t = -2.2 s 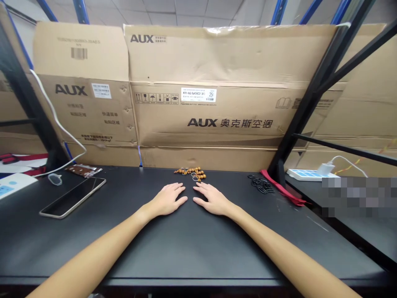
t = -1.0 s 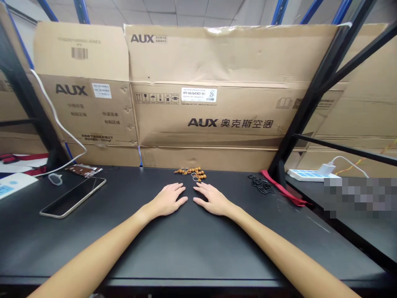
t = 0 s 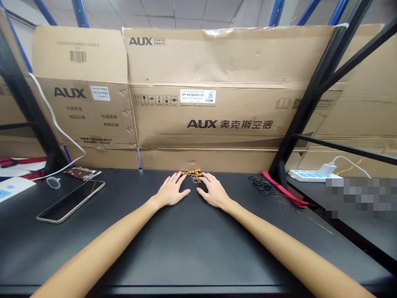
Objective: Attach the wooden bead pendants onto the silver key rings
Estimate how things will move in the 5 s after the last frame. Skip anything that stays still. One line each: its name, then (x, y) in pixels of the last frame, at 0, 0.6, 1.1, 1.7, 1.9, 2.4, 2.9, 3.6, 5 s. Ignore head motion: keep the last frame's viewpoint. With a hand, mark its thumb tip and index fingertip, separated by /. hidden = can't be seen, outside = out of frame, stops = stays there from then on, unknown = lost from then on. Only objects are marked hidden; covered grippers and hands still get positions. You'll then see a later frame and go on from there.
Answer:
left hand: (190, 190)/(186, 175) (193, 185)/(194, 178) (187, 197)/(191, 190) (183, 193)/(182, 195) (185, 189)/(186, 193) (187, 189)/(188, 194) (189, 196)/(186, 196) (187, 189)/(183, 198) (189, 195)/(186, 201)
right hand: (199, 189)/(198, 178) (197, 185)/(194, 180) (197, 191)/(198, 183) (200, 192)/(195, 189) (192, 198)/(187, 191) (190, 193)/(189, 192) (195, 185)/(195, 186) (195, 193)/(195, 193) (189, 198)/(189, 200)

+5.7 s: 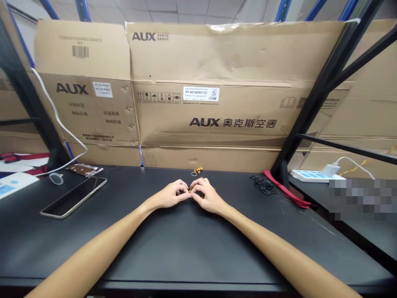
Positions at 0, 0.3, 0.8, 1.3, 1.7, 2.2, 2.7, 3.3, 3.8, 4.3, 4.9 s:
wooden gourd bead pendant: (191, 189) (192, 190) (190, 191) (202, 203) (202, 204) (201, 205) stops
wooden gourd bead pendant: hidden hidden hidden (193, 188) (192, 189) (190, 192) stops
silver key ring: hidden (190, 194) (188, 192) (180, 185) hidden hidden hidden hidden hidden hidden hidden
left hand: (189, 194)/(188, 199) (190, 194)/(188, 198) (190, 194)/(188, 199) (183, 190)/(180, 194) (183, 193)/(185, 192) (189, 198)/(189, 197) stops
right hand: (191, 193)/(192, 198) (193, 192)/(194, 196) (191, 194)/(192, 198) (199, 194)/(201, 198) (198, 196)/(193, 193) (197, 193)/(191, 191) (195, 196)/(195, 198) (193, 192)/(193, 195) stops

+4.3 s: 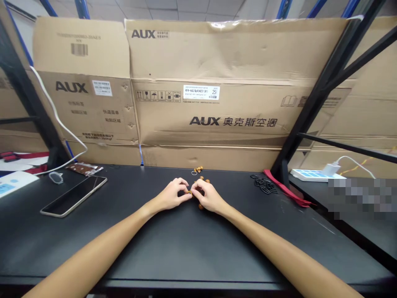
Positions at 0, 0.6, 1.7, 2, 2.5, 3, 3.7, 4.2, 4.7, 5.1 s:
wooden gourd bead pendant: (190, 192) (191, 193) (192, 193) (194, 190) (189, 197) hidden hidden (220, 184) stops
wooden gourd bead pendant: hidden hidden hidden hidden hidden (208, 186) (208, 186) (200, 188) (193, 189) (192, 192)
silver key ring: hidden hidden hidden hidden hidden hidden (208, 191) (199, 190) (190, 189) (188, 195)
left hand: (191, 196)/(188, 197) (190, 194)/(189, 196) (191, 195)/(189, 197) (190, 192)/(190, 197) (181, 190)/(178, 193) (181, 191)/(179, 193) (181, 190)/(179, 193) (178, 187)/(178, 188) (184, 192)/(186, 190) (187, 196)/(190, 195)
right hand: (192, 190)/(193, 193) (192, 189)/(193, 193) (192, 189)/(193, 193) (195, 186)/(195, 190) (194, 197)/(192, 198) (190, 205)/(195, 208) (210, 177)/(213, 181) (189, 197)/(188, 195) (199, 193)/(189, 191) (195, 193)/(192, 192)

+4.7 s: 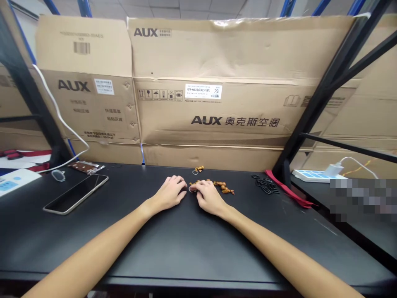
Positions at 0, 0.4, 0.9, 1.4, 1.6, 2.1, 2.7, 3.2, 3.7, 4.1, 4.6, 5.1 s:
wooden gourd bead pendant: (194, 188) (193, 192) (191, 191) (192, 191) (193, 192) (191, 192) (193, 191) (192, 191) (194, 189) (192, 192) (196, 194) (197, 200)
left hand: (186, 191)/(187, 190) (188, 195)/(191, 194) (188, 193)/(188, 196) (188, 193)/(188, 196) (189, 195)/(187, 196) (189, 193)/(187, 195) (189, 192)/(188, 196) (189, 193)/(189, 197) (182, 188)/(180, 191) (182, 188)/(183, 188) (191, 196)/(195, 194) (193, 195)/(198, 191)
right hand: (200, 192)/(190, 190) (196, 193)/(193, 191) (195, 191)/(195, 192) (196, 190)/(195, 191) (194, 191)/(194, 191) (193, 192)/(192, 192) (195, 190)/(195, 190) (194, 190)/(193, 190) (196, 187)/(195, 183) (211, 188)/(205, 187) (207, 190)/(197, 185) (200, 184)/(198, 183)

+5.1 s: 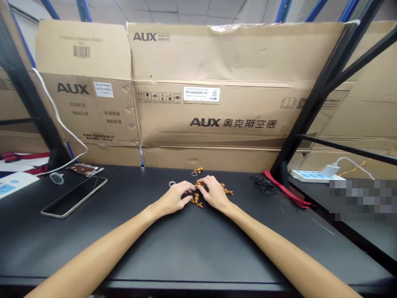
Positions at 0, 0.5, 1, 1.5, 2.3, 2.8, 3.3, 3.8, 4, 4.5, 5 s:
wooden gourd bead pendant: (197, 200) (197, 200) (197, 200) (197, 200) (197, 200) (197, 200) (197, 200) (197, 200) (197, 200) (195, 200) (203, 191)
wooden gourd bead pendant: (198, 185) (192, 188) (191, 190) (191, 190) (193, 187) (192, 190) (192, 188) (197, 186) (194, 190) (192, 192) hidden
left hand: (192, 197)/(197, 192) (190, 190)/(190, 192) (191, 193)/(190, 195) (190, 192)/(189, 195) (190, 191)/(189, 194) (191, 193)/(190, 197) (191, 192)/(190, 195) (189, 191)/(188, 194) (185, 190)/(184, 193) (185, 194)/(183, 197) (182, 195)/(182, 185)
right hand: (199, 186)/(198, 185) (196, 187)/(193, 186) (194, 190)/(191, 189) (194, 190)/(191, 189) (196, 188)/(194, 187) (194, 190)/(190, 189) (193, 190)/(189, 189) (199, 186)/(196, 185) (195, 189)/(190, 186) (196, 194)/(193, 195) (196, 192)/(197, 189)

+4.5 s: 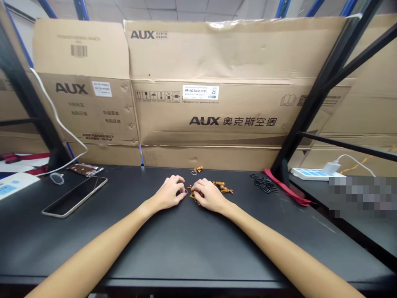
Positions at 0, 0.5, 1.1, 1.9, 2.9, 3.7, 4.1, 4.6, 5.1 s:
wooden gourd bead pendant: (198, 169) (198, 169) (198, 169) (197, 188) (190, 195) (191, 193) stops
wooden gourd bead pendant: (195, 199) (202, 190) hidden hidden hidden hidden hidden hidden hidden
silver key ring: hidden (177, 187) (172, 186) (166, 185) stops
silver key ring: (185, 190) (183, 190) (179, 188) (173, 186) hidden hidden hidden hidden hidden
left hand: (185, 193)/(183, 196) (182, 194)/(182, 184) (180, 188)/(186, 187) (193, 197)/(197, 197) (190, 197)/(188, 199) (189, 195)/(188, 199) stops
right hand: (195, 193)/(192, 194) (196, 191)/(197, 188) (207, 186)/(202, 185) (207, 183)/(201, 180) (193, 194)/(194, 197) (195, 191)/(194, 195) (192, 193)/(193, 196) (195, 191)/(195, 194) (195, 192)/(196, 194)

